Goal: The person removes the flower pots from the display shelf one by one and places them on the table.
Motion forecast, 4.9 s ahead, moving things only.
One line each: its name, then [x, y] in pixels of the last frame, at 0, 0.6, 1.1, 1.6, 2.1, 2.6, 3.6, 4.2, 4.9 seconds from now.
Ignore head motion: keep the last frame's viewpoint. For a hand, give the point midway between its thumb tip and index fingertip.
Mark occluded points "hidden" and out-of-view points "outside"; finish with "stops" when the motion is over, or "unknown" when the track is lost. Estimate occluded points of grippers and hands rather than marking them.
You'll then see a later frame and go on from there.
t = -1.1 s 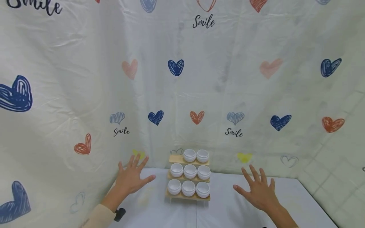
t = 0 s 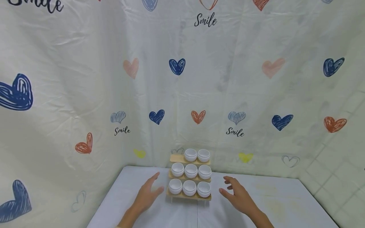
left hand: [166, 180] [172, 186] [174, 187] stops
right hand: [226, 184] [222, 183] [221, 180] [221, 168] [217, 158] [212, 155] [210, 154] stops

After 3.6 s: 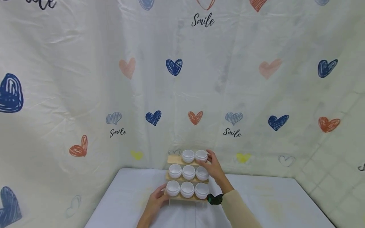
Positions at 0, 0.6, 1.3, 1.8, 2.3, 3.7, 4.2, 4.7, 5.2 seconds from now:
small white flower pot: [201, 156] [201, 156] [201, 157] [202, 157] [204, 156] [214, 161] [218, 165] [221, 169] [222, 174]
right hand: [208, 155] [207, 155] [207, 156] [207, 156] [210, 155] [219, 160] [223, 164] [227, 169] [227, 175]

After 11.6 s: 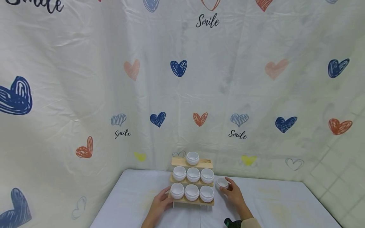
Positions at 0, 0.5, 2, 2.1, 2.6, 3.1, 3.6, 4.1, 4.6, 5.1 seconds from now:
right hand: [228, 184] [229, 183] [226, 170] [223, 169] [214, 160] [208, 156] [203, 156] [200, 156] [198, 157] [197, 158]

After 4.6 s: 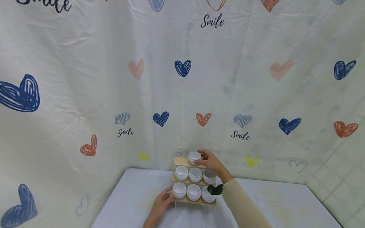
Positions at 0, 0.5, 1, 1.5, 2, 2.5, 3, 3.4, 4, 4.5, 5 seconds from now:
small white flower pot: [194, 158] [194, 158] [195, 158] [196, 157] [198, 157] [199, 156] [201, 155] [202, 155] [203, 155] stops
right hand: [200, 157] [199, 158] [200, 158] [201, 158] [202, 157] [204, 155] [206, 154] [206, 154] [208, 154] stops

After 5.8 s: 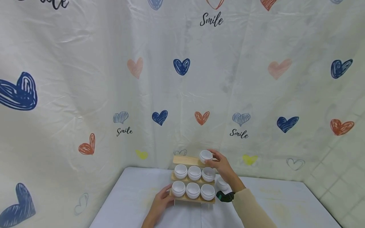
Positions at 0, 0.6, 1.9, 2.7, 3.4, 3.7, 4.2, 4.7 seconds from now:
small white flower pot: [206, 156] [209, 157] [219, 162] [225, 169] [230, 174] [232, 177] [234, 179] [236, 181]
right hand: [211, 155] [215, 157] [224, 161] [230, 167] [235, 174] [237, 176] [239, 179] [241, 181]

